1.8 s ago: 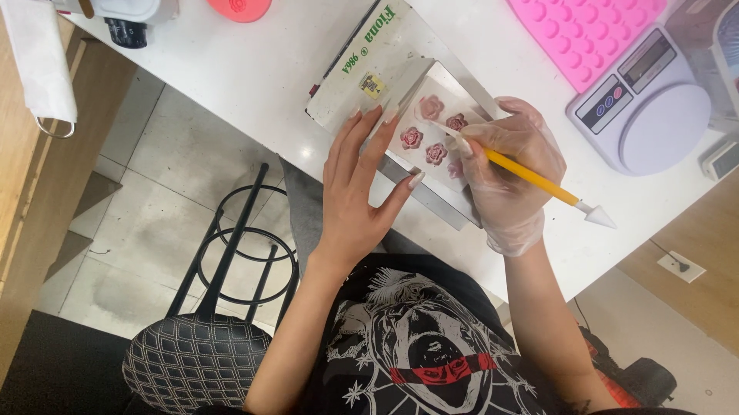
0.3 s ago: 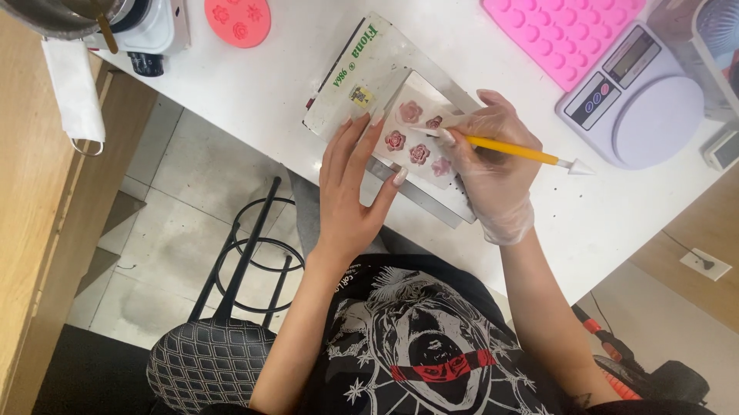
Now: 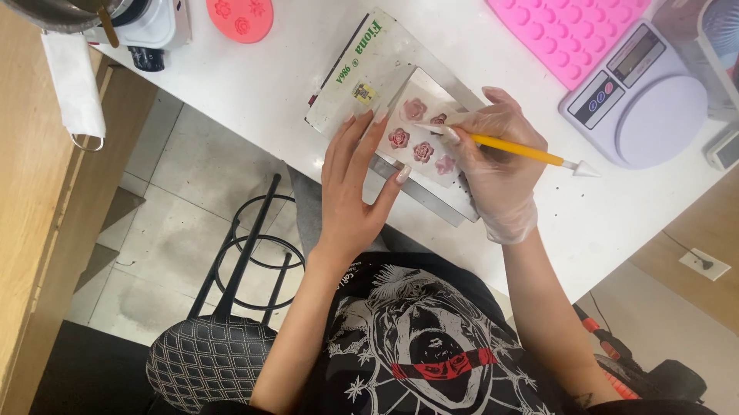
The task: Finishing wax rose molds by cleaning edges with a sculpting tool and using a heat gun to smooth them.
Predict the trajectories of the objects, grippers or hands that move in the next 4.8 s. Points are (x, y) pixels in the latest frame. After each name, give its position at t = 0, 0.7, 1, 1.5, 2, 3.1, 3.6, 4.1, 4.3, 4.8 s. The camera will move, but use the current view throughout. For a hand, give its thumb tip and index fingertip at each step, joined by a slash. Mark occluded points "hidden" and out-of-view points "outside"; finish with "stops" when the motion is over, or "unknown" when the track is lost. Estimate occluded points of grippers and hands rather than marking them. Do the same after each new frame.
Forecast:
yellow sculpting tool with white tips: (508, 146) (510, 146) (511, 146) (517, 137) (555, 170) (579, 138) (535, 81) (533, 81) (534, 82) (542, 80)
right hand: (449, 130)/(462, 130) (452, 125)/(464, 130) (450, 126)/(465, 133) (467, 119)/(481, 126) (507, 142)/(518, 148) (527, 121)/(519, 124) (481, 85)/(475, 92) (479, 84)/(474, 95) (478, 86)/(473, 97) (489, 81)/(483, 94)

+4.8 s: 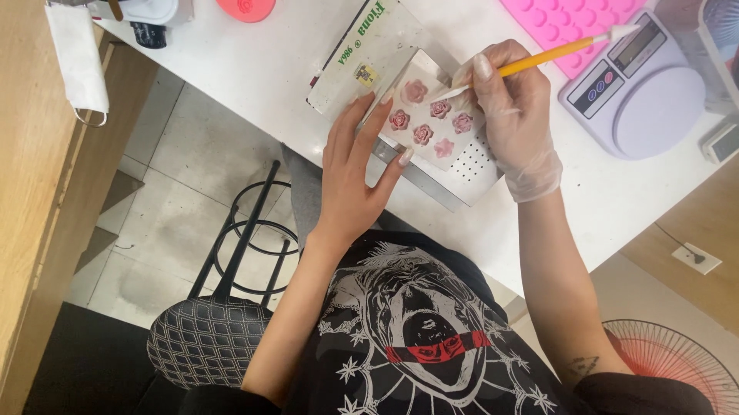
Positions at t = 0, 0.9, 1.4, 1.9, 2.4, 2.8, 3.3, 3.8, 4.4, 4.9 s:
yellow sculpting tool with white tips: (533, 61) (567, 120) (534, 35) (504, 24) (505, 29) (505, 30) (505, 32) (506, 35) (543, 78) (526, 90)
right hand: (483, 63)/(477, 78) (528, 108)/(520, 113) (500, 47)/(479, 65) (475, 34)/(463, 63) (477, 39)/(463, 65) (475, 38)/(466, 66) (475, 40)/(465, 66) (473, 44)/(465, 69) (486, 73)/(478, 81) (469, 84)/(468, 89)

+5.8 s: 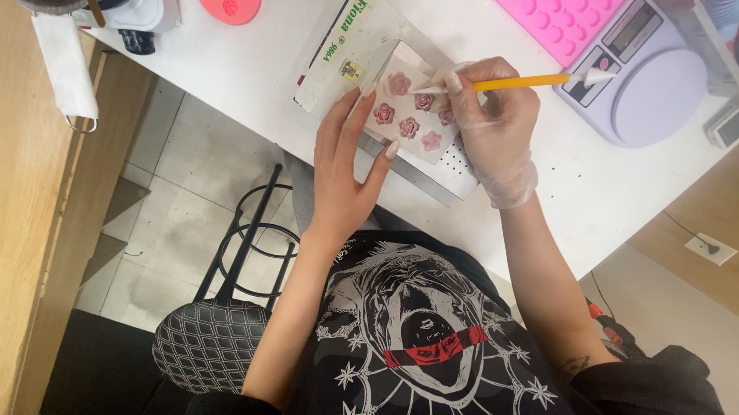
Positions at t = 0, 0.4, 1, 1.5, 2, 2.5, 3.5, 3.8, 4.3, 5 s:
yellow sculpting tool with white tips: (513, 83) (519, 80) (547, 137) (542, 145) (544, 137) (530, 146) (542, 88) (535, 92) (531, 92) (528, 93)
left hand: (392, 147)/(367, 94) (392, 147)/(367, 93) (393, 146)/(374, 92) (393, 144)/(374, 89) (378, 139)/(360, 85) (367, 128)/(373, 78) (404, 129)/(408, 51) stops
right hand: (451, 79)/(453, 86) (461, 75)/(460, 82) (505, 116)/(500, 117) (501, 127)/(496, 123) (506, 124)/(512, 115) (494, 127)/(494, 118) (498, 71)/(489, 81) (488, 73)/(480, 88) (482, 70)/(473, 87) (479, 71)/(472, 86)

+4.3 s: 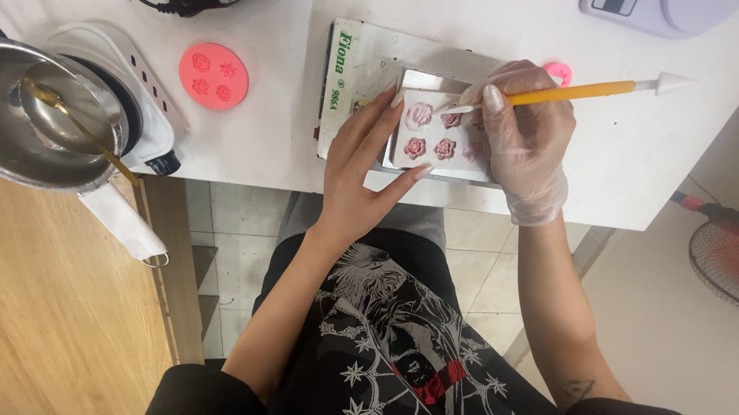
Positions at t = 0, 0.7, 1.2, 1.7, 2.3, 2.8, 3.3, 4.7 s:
yellow sculpting tool with white tips: (562, 93) (559, 93) (560, 93) (560, 91) (559, 91) (579, 95) (608, 118) (551, 40)
right hand: (488, 92)/(487, 104) (487, 90)/(486, 101) (488, 88)/(487, 101) (488, 87)/(487, 99) (488, 89)/(486, 99) (523, 80)/(511, 92) (548, 105)/(537, 113) (492, 56)/(490, 77)

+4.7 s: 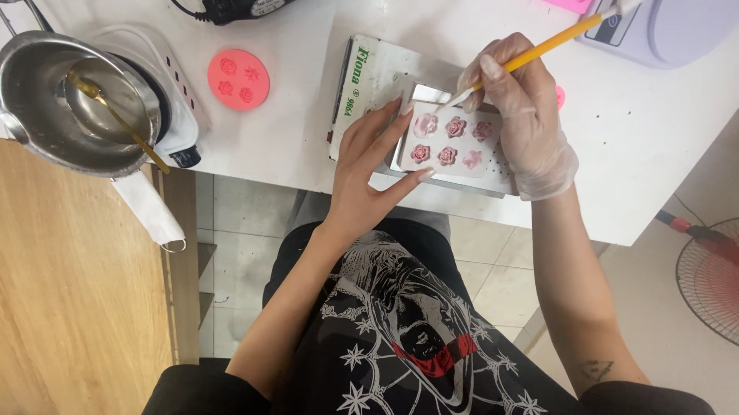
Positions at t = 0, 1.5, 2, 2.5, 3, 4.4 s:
yellow sculpting tool with white tips: (538, 51) (528, 51) (523, 52) (522, 51) (561, 46) (586, 98)
left hand: (424, 173)/(407, 114) (425, 172)/(407, 112) (426, 172)/(409, 111) (426, 170)/(408, 110) (424, 169)/(402, 105) (407, 180)/(370, 110)
right hand: (488, 62)/(487, 83) (485, 64)/(483, 80) (483, 68)/(479, 81) (484, 66)/(478, 79) (523, 47)/(508, 63) (550, 86)/(535, 103)

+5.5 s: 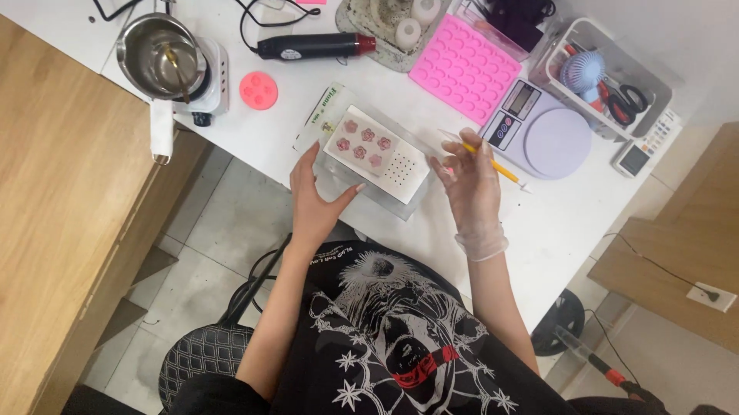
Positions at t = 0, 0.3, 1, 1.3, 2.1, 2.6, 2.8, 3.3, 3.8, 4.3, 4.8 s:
yellow sculpting tool with white tips: (487, 161) (473, 162) (470, 158) (450, 130) (435, 109) (439, 95) (446, 88) (485, 157) (474, 157) (469, 162) (469, 161)
white silicone mold with six pink roses: (363, 144) (363, 144) (384, 160) (374, 160) (390, 167) (408, 163) (412, 155) stops
left hand: (358, 187)/(315, 143) (373, 192)/(337, 142) (376, 226)/(352, 169) (366, 216)/(349, 179) (379, 221)/(378, 195) (398, 212)/(401, 197) (399, 202)/(402, 190) (394, 188)/(399, 181) (405, 170)/(405, 175) (401, 164)/(409, 177) (401, 160)/(407, 175)
right hand: (486, 145)/(462, 136) (471, 148)/(448, 139) (465, 141)/(443, 134) (433, 117)/(413, 119) (414, 101)/(395, 108) (419, 89)/(400, 95) (430, 78)/(412, 81) (470, 142)/(464, 143) (454, 144)/(452, 154) (446, 148)/(444, 159) (445, 149)/(443, 157)

